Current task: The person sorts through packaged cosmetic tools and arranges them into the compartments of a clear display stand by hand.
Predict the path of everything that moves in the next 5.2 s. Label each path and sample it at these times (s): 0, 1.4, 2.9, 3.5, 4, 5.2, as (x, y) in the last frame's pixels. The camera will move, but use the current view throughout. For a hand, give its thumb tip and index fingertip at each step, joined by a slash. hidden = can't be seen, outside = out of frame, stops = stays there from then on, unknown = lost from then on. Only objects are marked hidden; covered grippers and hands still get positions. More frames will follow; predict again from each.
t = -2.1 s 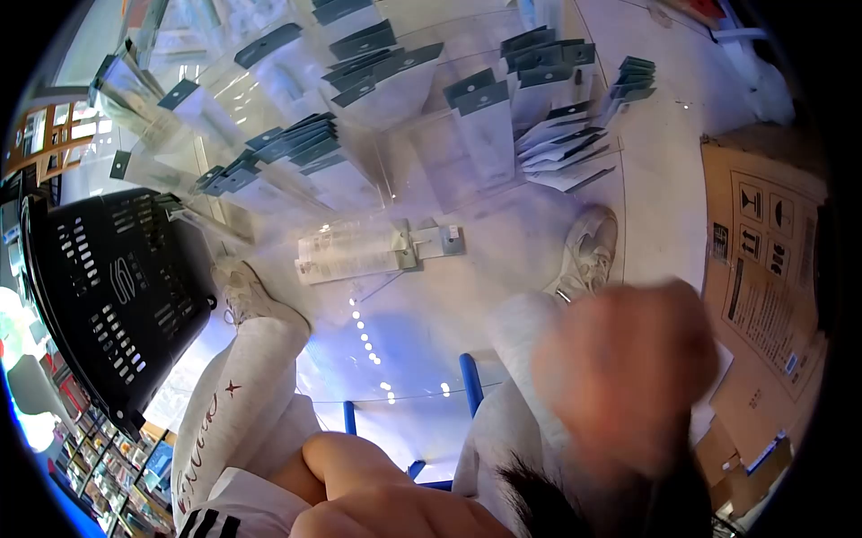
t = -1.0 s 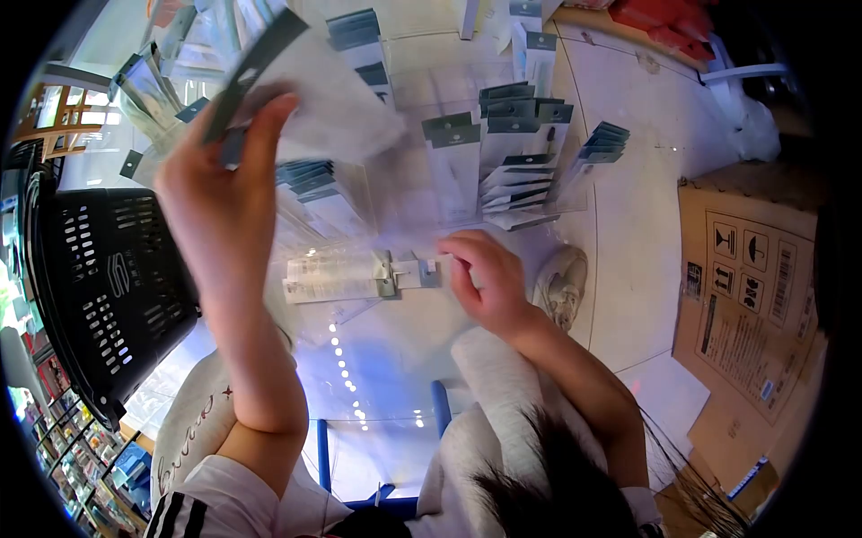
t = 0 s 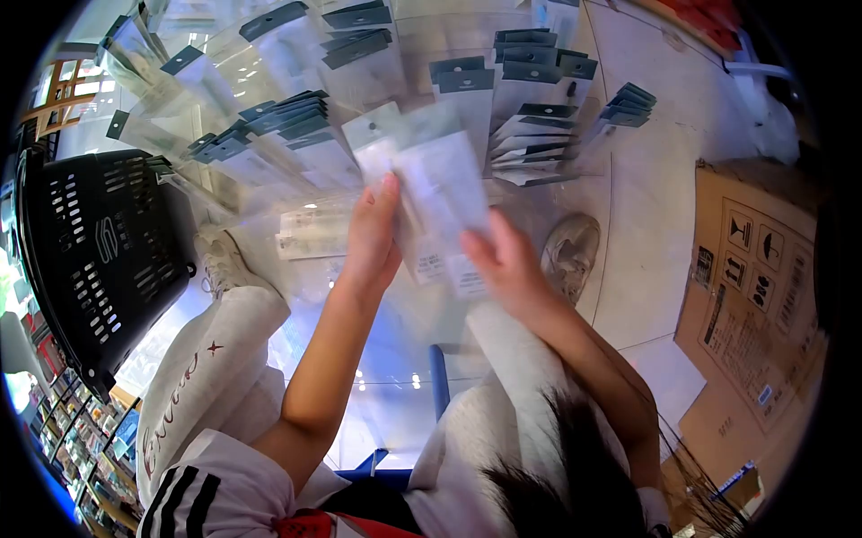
small bunch of clear tool packets with green headers: (431, 195) (484, 141) (472, 117) stops
left hand: (384, 174)/(410, 164) (487, 159)/(482, 144) (406, 135)/(416, 119) (415, 131)/(428, 119) (410, 134)/(413, 129) (368, 49)/(348, 31)
right hand: (461, 235)/(474, 226) (455, 271)/(467, 251) (492, 140)/(485, 110) (482, 100)/(470, 90) (486, 104)/(473, 89) (668, 344)/(671, 353)

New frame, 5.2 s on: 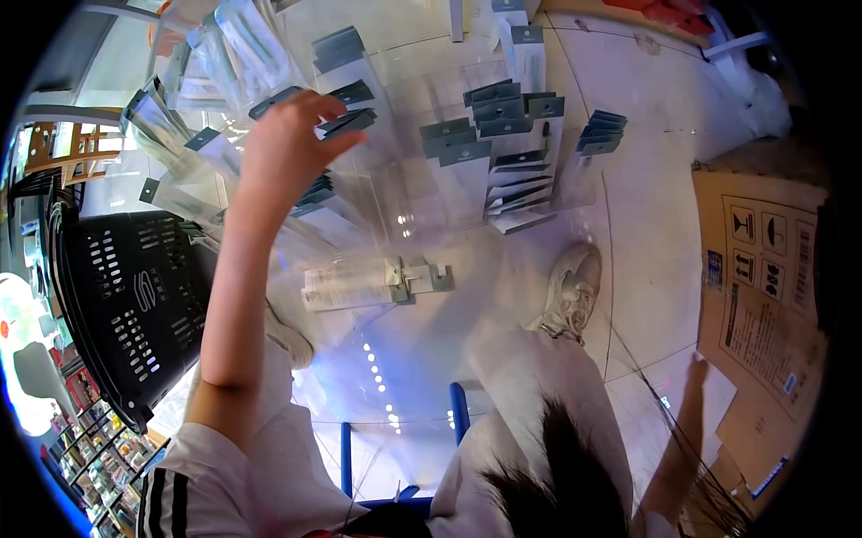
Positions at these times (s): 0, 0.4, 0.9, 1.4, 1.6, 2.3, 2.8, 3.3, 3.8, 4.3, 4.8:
small bunch of clear tool packets with green headers: (356, 139) (349, 122) (427, 255) (421, 242) (410, 246) (458, 192) (465, 194) (470, 206) (476, 220) (469, 217) (461, 217)
left hand: (354, 132)/(335, 116) (308, 109)/(289, 109) (418, 215)/(411, 221) (357, 227)/(394, 214) (394, 243)/(401, 230) (472, 202)/(456, 186) (467, 208)/(456, 190) (459, 236)/(452, 223) (445, 230)/(434, 226) (448, 227)/(450, 223) (457, 231)/(449, 226)
right hand: (691, 354)/(696, 362) (651, 272)/(658, 260) (405, 301)/(420, 244) (431, 267)/(437, 243) (418, 283)/(435, 259) (471, 320)/(478, 289) (463, 321)/(468, 294) (461, 232)/(454, 216) (501, 210)/(502, 205) (488, 214)/(477, 198) (483, 214)/(469, 196)

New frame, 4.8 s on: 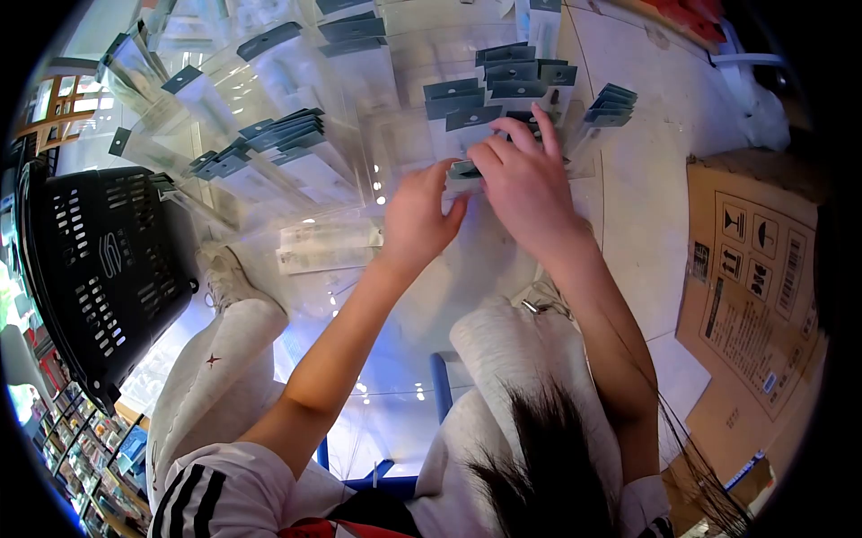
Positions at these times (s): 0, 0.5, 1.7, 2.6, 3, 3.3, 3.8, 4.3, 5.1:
stack of clear cosmetic tool packets: (361, 65) (361, 65) (372, 263) (416, 233) (423, 232) (418, 244) (409, 276) (408, 276) (412, 293)
left hand: (457, 189)/(449, 183) (446, 147)/(435, 156) (327, 243)/(323, 235) (383, 229)/(411, 221) (361, 211)/(395, 215) (372, 225)/(398, 236) (364, 233)/(396, 241) (425, 304)/(421, 282) (393, 355)/(422, 321)
right hand: (492, 171)/(478, 151) (506, 221)/(516, 172) (372, 337)/(395, 242) (437, 271)/(442, 246) (441, 276)/(438, 253) (444, 271)/(449, 243) (409, 308)/(407, 284) (400, 329)/(408, 282) (377, 313)/(359, 239)

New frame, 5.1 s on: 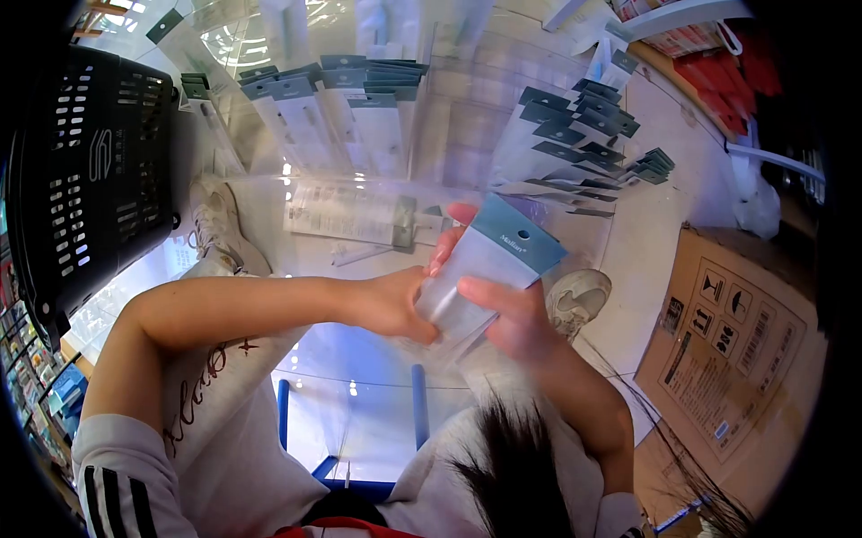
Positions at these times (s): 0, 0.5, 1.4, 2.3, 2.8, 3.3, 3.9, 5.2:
stack of clear cosmetic tool packets: (482, 276) (504, 270) (502, 16) (573, 117) (549, 127) (532, 122) (516, 112) (541, 112)
left hand: (436, 338)/(465, 309) (474, 340)/(471, 253) (541, 39)/(522, 30) (556, 147)/(554, 128) (539, 158)/(543, 131) (527, 156)/(535, 126) (529, 146)/(532, 127) (553, 139)/(538, 108)
right hand: (469, 287)/(452, 207) (493, 291)/(485, 204) (535, 147)/(551, 145) (591, 140)/(637, 108) (598, 144)/(584, 121) (594, 154)/(573, 129) (574, 144)/(565, 121) (649, 159)/(643, 151)

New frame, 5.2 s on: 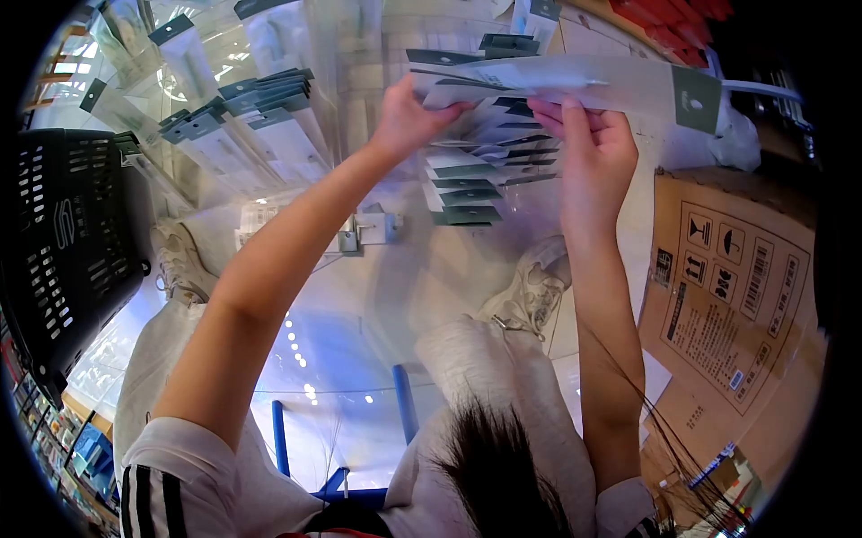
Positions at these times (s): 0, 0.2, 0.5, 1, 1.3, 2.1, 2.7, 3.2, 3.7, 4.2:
stack of clear cosmetic tool packets: (451, 81) (450, 74) (427, 87) (436, 70) (432, 72) (454, 128) (448, 128) (468, 100) (467, 98) (447, 96)
single clear packet with a metal tool: (606, 89) (616, 91) (625, 96) (626, 91) (613, 91) (507, 56) (457, 101) hidden hidden hidden
left hand: (470, 106)/(448, 78) (464, 103)/(443, 82) (454, 109)/(431, 92) (457, 101)/(435, 82) (449, 97)/(430, 81) (432, 139)/(433, 108) (413, 134)/(404, 105) (446, 107)/(435, 82) (436, 101)/(428, 87) (423, 93)/(428, 79)
right hand: (570, 97)/(563, 90) (591, 99)/(582, 96) (602, 104)/(593, 103) (599, 100)/(588, 93) (586, 99)/(574, 91) (516, 75)/(514, 70) (470, 99)/(475, 95) (508, 138)/(514, 119) (543, 102)/(539, 94) (461, 132)/(464, 135)

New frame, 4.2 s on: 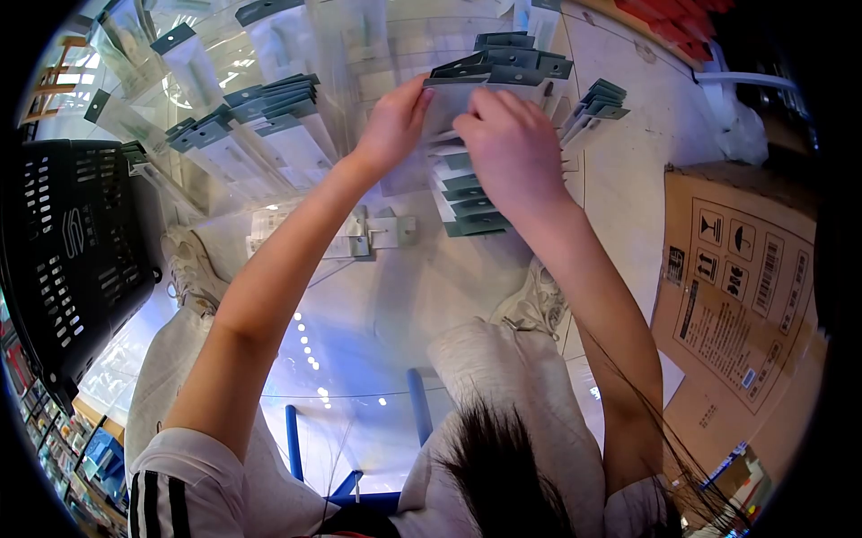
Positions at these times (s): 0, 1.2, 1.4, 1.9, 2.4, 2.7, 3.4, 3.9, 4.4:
small bunch of clear tool packets with green headers: (463, 186) (463, 186) (468, 169) (449, 98) (461, 115) stops
small bunch of clear tool packets with green headers: (474, 222) (474, 222) (474, 192) (447, 130) (462, 153) stops
stack of clear cosmetic tool packets: (455, 98) (452, 55) stops
bunch of clear packets with dark green headers: hidden outside outside outside outside outside (342, 256) (337, 157) (401, 123)
row of overlapping green-topped packets: hidden (521, 160) (527, 154) (516, 128) (522, 137) stops
left hand: (431, 96)/(435, 81) (412, 205)/(413, 145) (461, 193)/(435, 129) (452, 148)/(431, 109) outside outside (296, 202)/(316, 189) (365, 161)/(377, 137) (423, 128)/(426, 112)
right hand: (471, 135)/(474, 138) (536, 190)/(548, 165) (504, 179)/(538, 137) (490, 142)/(520, 110) (514, 205)/(537, 176) (536, 204)/(552, 177) (335, 309)/(326, 271) (387, 268)/(404, 221) (391, 216)/(398, 184)

